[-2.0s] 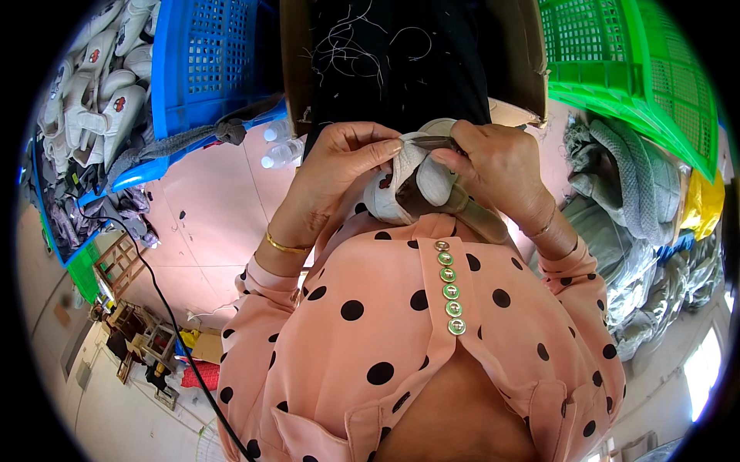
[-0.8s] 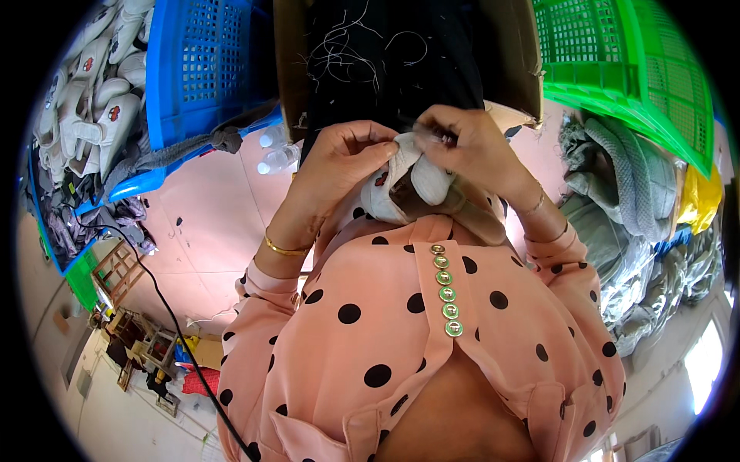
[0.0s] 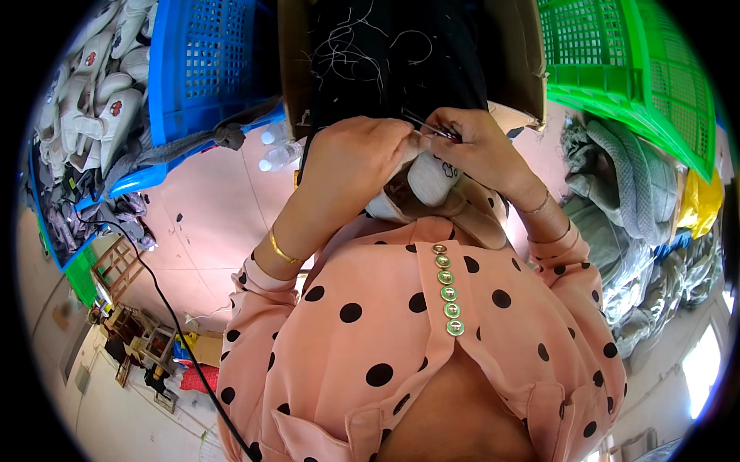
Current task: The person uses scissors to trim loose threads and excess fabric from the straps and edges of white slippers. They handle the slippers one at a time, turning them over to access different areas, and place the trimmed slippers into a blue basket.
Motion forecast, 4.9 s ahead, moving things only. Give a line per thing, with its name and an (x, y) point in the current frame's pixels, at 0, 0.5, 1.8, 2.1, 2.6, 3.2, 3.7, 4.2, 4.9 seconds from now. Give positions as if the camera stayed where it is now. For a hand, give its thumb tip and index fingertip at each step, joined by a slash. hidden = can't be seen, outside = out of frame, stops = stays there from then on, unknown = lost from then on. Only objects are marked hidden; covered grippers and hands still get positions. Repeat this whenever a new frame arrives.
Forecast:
small thread-snip scissors: (435, 128) (433, 128) (433, 142) (436, 144) (433, 144) (435, 146) (437, 142) (439, 144) (437, 138)
left hand: (395, 136)/(399, 123) (392, 145)/(395, 121) (383, 140)/(392, 140) (384, 139)/(391, 141) (383, 143)/(391, 144) (380, 142)/(390, 144) (383, 146)/(392, 146) (384, 147)/(392, 147) (387, 146)/(398, 144)
right hand: (423, 139)/(427, 137) (424, 141)/(429, 139) (427, 157)/(454, 144) (428, 158)/(455, 146) (419, 155)/(443, 138) (429, 159)/(455, 145) (424, 157)/(449, 144) (435, 161)/(463, 144) (435, 150)/(457, 134)

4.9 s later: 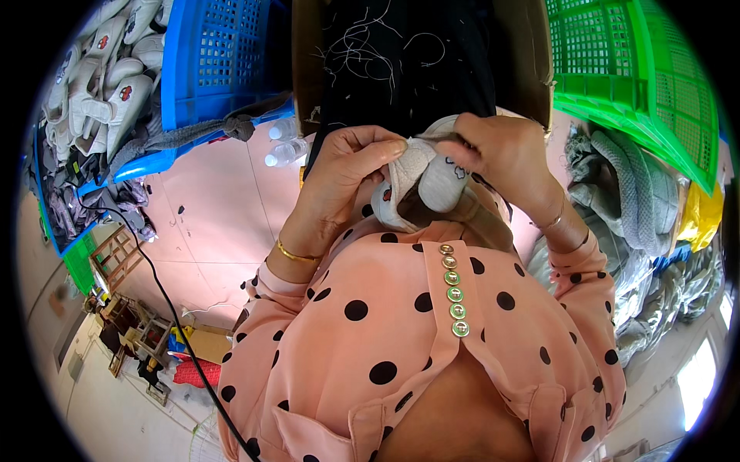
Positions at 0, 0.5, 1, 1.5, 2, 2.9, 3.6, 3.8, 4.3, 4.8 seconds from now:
white slipper with strap: (420, 177) (427, 168) (428, 104) (415, 97) (428, 121) (429, 134) (448, 137) stops
small thread-snip scissors: (446, 139) (469, 76) (478, 107) (510, 123) (485, 99) (497, 143) hidden hidden hidden (500, 138)
left hand: (398, 143)/(408, 142) (402, 154)/(409, 140) (412, 156)/(433, 145) (363, 87)/(373, 70) (409, 94)/(414, 64) (427, 189)/(439, 181) (440, 202)/(455, 193) (438, 206)/(454, 197) (434, 206)/(452, 197) (431, 197)/(450, 187)
right hand: (444, 150)/(466, 136) (458, 94)/(462, 88) (453, 122)/(449, 134) (469, 119)/(480, 92) (460, 96)/(467, 101) (479, 143)/(475, 148) (482, 168)/(504, 163) (487, 170)/(501, 167) (493, 166)/(497, 168) (481, 152)/(501, 144)

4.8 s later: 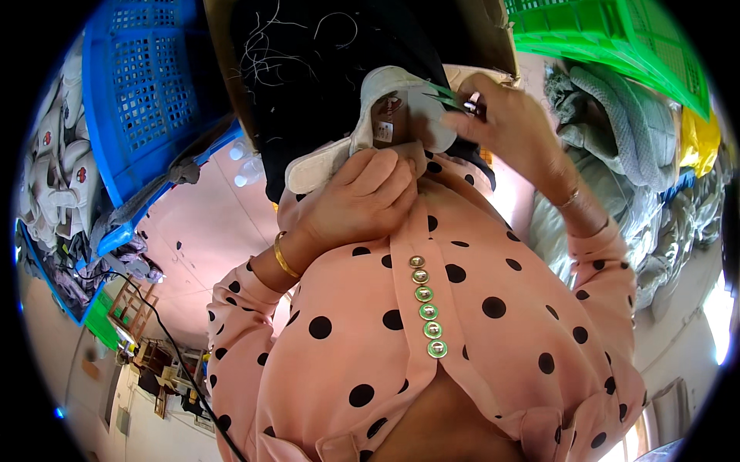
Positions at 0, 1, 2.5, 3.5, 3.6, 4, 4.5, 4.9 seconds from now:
white slipper with strap: (393, 115) (374, 107) (382, 103) (381, 100) stops
small thread-snip scissors: (454, 102) (452, 109) (418, 122) (415, 120) (414, 120) (426, 111) (441, 99) (437, 103)
left hand: (391, 188)/(409, 172) (393, 157)/(390, 142) (404, 146)/(403, 141) (401, 144)/(402, 139) (402, 145)/(402, 139) (403, 146)/(402, 140) (399, 146)/(401, 139) (393, 129)/(391, 118)
right hand: (435, 124)/(460, 108) (424, 119)/(418, 134) (436, 131)/(455, 133) (423, 128)/(447, 115) (429, 127)/(446, 117) (440, 123)/(446, 122) (423, 120)/(448, 100) (415, 117)/(416, 118)

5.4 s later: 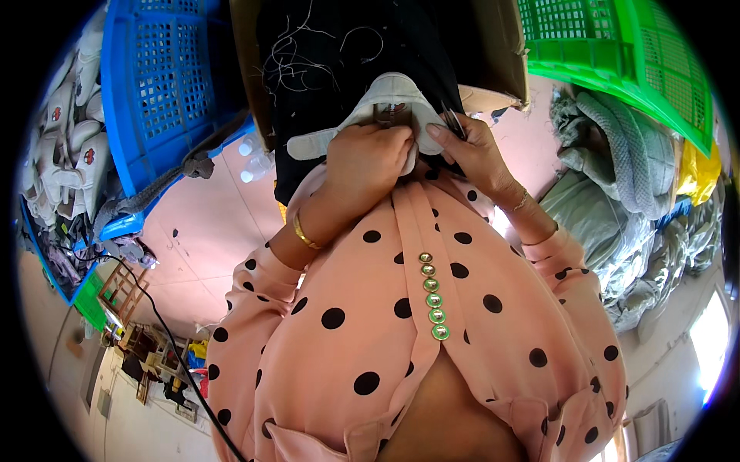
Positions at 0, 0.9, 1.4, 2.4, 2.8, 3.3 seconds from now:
white slipper with strap: (395, 110) (400, 129) (383, 8) outside outside outside
small thread-snip scissors: (452, 121) (459, 148) (491, 69) (467, 15) outside outside
left hand: (408, 139)/(401, 142) (377, 83)/(370, 78) (344, 67)/(344, 14) (223, 15)/outside (262, 28)/outside (221, 66)/(193, 85)
right hand: (427, 130)/(425, 134) (429, 145)/(433, 140) (437, 52)/(441, 51) (409, 0)/outside outside outside

